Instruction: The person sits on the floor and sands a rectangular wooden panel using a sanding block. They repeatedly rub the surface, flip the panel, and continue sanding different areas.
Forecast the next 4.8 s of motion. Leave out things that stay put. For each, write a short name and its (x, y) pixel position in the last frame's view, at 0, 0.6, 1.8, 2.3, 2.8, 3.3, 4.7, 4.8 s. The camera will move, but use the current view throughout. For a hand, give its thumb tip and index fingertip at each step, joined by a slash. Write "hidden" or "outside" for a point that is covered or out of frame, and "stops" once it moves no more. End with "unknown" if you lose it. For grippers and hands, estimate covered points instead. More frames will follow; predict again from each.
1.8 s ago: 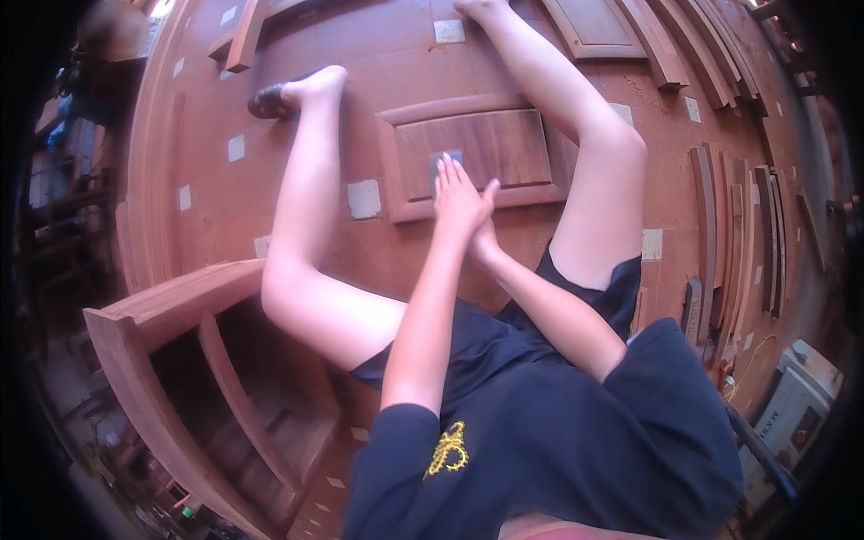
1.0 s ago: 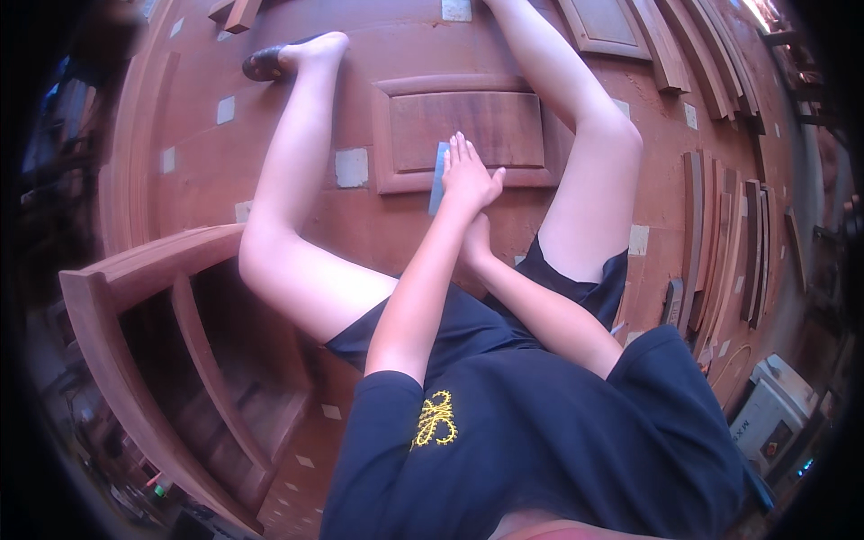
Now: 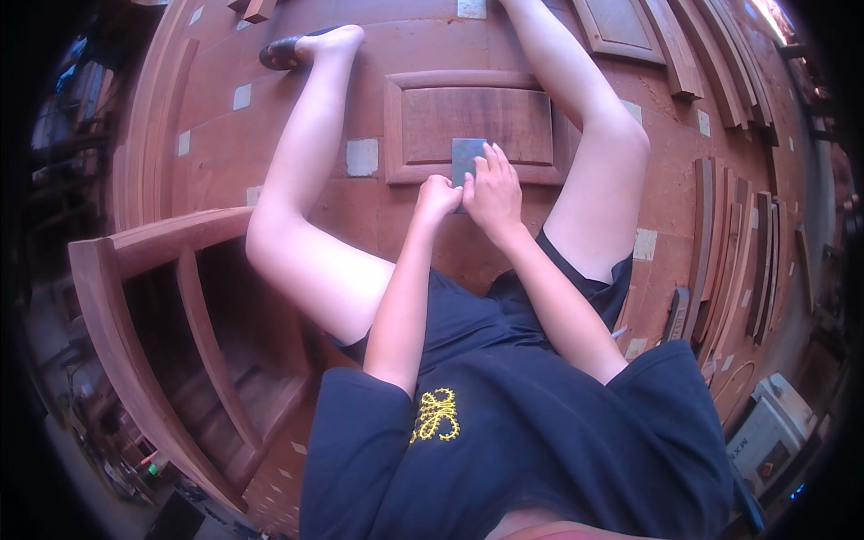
gray sanding block: (467, 162) (495, 161) (491, 146) (492, 121) (494, 137) (493, 133) (509, 163) (510, 164)
left hand: (463, 187)/(454, 198) (479, 184)/(476, 195) (479, 155)/(478, 183) (483, 145)/(485, 169) (487, 177)/(491, 174) (484, 166)/(496, 165) (506, 195)/(514, 192) (508, 205)/(516, 200)
right hand: (469, 175)/(480, 159) (475, 181)/(490, 152) (477, 160)/(491, 135) (477, 138)/(491, 112) (485, 147)/(490, 125) (485, 142)/(488, 122) (503, 170)/(505, 146) (505, 178)/(506, 155)

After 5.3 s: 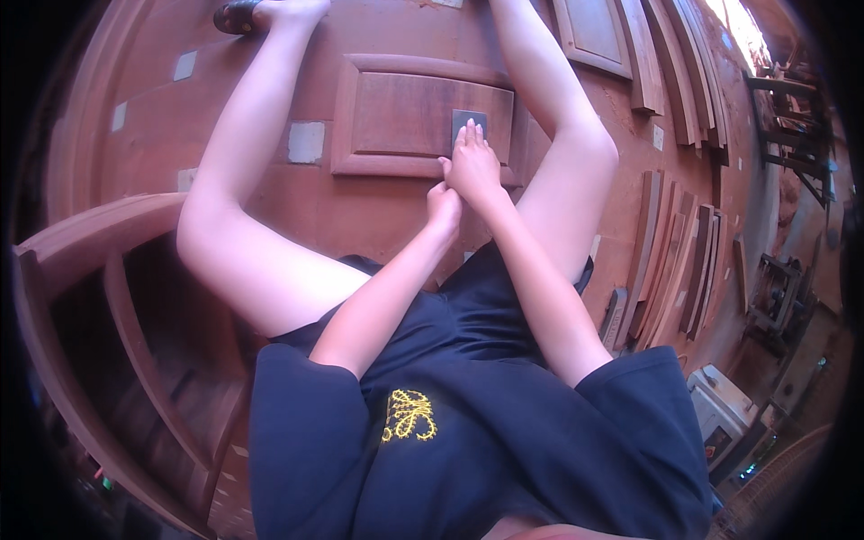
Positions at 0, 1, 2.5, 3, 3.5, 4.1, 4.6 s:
gray sanding block: (468, 134) outside hidden (440, 57) (413, 63) (396, 76) (386, 72)
left hand: (458, 179)/(467, 182) outside outside (361, 53)/(366, 52) (364, 98)/(361, 73) (342, 101)/(360, 71) (336, 92)/(355, 60)
right hand: (451, 161)/(466, 128) outside outside (458, 38)/(446, 55) (443, 6)/outside (413, 28)/(395, 31) (381, 18)/(370, 23)

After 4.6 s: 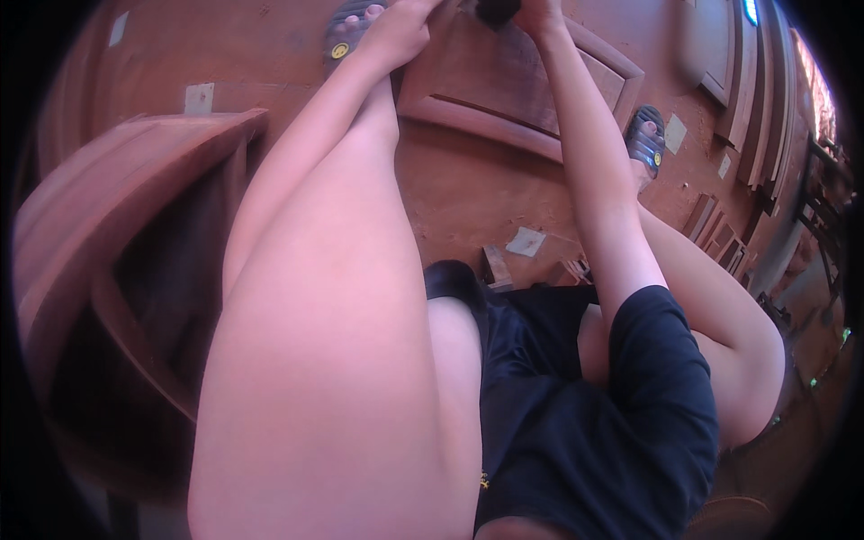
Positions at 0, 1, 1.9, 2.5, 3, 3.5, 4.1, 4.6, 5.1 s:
gray sanding block: (495, 11) (476, 35) (554, 104) (545, 111) (542, 128) (589, 114) (580, 85) (581, 95) (585, 106)
rectangular wooden panel: (516, 74) (517, 72) (517, 72) (517, 72) (517, 72) (532, 48) (548, 38) stops
left hand: (418, 14)/outside (456, 17)/outside (520, 107)/(555, 105) (523, 118)/(560, 127) (502, 171)/(540, 177) (474, 88)/(528, 90) (534, 89)/(565, 51) (561, 93)/(600, 84) (566, 100)/(599, 95)
right hand: outside outside (628, 174)/(622, 143) (615, 116)/(617, 108) (553, 120)/(544, 124) (603, 108)/(591, 105) (597, 73)/(579, 74) (595, 77)/(575, 77) (603, 95)/(582, 98)

